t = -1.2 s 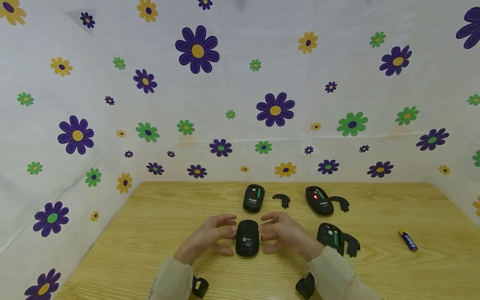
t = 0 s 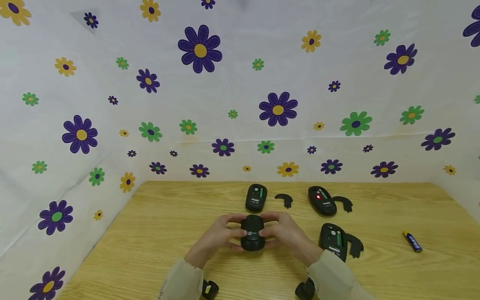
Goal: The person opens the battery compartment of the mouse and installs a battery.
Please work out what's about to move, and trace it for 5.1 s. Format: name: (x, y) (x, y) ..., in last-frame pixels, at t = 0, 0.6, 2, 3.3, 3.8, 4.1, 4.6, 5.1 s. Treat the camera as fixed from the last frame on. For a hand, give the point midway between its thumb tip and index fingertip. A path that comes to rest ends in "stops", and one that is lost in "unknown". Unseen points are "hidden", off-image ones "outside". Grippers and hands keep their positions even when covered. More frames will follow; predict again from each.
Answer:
black wireless mouse: (253, 232) (260, 233) (294, 230) (302, 220) (302, 224) (304, 226) (302, 233) (303, 234)
left hand: (248, 223) (254, 223) (285, 219) (292, 218) (295, 217) (296, 219) (298, 220) (300, 222)
right hand: (260, 223) (268, 222) (301, 219) (305, 219) (309, 214) (307, 207) (303, 212) (303, 214)

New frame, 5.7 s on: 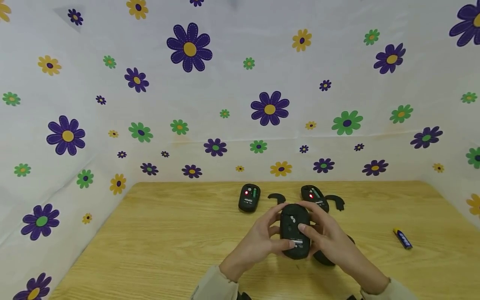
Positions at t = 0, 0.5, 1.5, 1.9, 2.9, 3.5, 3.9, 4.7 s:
black wireless mouse: (295, 232) (293, 228) (283, 235) (268, 233) (252, 232) (252, 232) (256, 233) (258, 233)
black curved battery cover: (300, 211) (298, 207) (297, 199) (295, 206) (284, 235) (282, 245) stops
left hand: (292, 219) (289, 216) (281, 222) (266, 221) (249, 219) (250, 220) (253, 220) (256, 220)
right hand: (296, 211) (294, 207) (298, 196) (297, 202) (285, 231) (288, 228) (302, 214) (337, 205)

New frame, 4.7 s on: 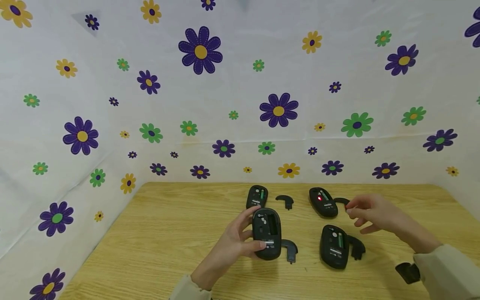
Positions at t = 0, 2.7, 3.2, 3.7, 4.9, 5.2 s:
black wireless mouse: (266, 234) (267, 235) (268, 235) (271, 234) (279, 235) (282, 235)
blue and yellow AA battery: hidden hidden hidden hidden (361, 213) (347, 211)
left hand: (265, 221) (265, 222) (266, 222) (268, 222) (276, 222) (279, 222)

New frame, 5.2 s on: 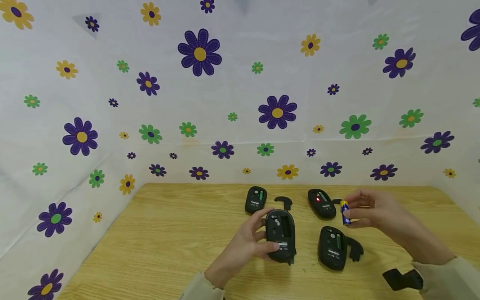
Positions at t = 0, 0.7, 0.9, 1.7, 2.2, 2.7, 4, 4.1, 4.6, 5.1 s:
black wireless mouse: (281, 236) (289, 236) (291, 237) (294, 237) (292, 237) (291, 236) (290, 237) (289, 237) (282, 233) (268, 228)
blue and yellow AA battery: (345, 212) (318, 212) (313, 213) (300, 218) (298, 227) (298, 227) (297, 228) (296, 229) (288, 224) (273, 219)
left hand: (277, 223) (287, 225) (288, 225) (290, 224) (288, 225) (288, 223) (288, 224) (288, 224) (279, 220) (264, 219)
right hand: (341, 207) (315, 205) (310, 205) (299, 208) (298, 207) (293, 214) (291, 217) (290, 217) (286, 215) (277, 219)

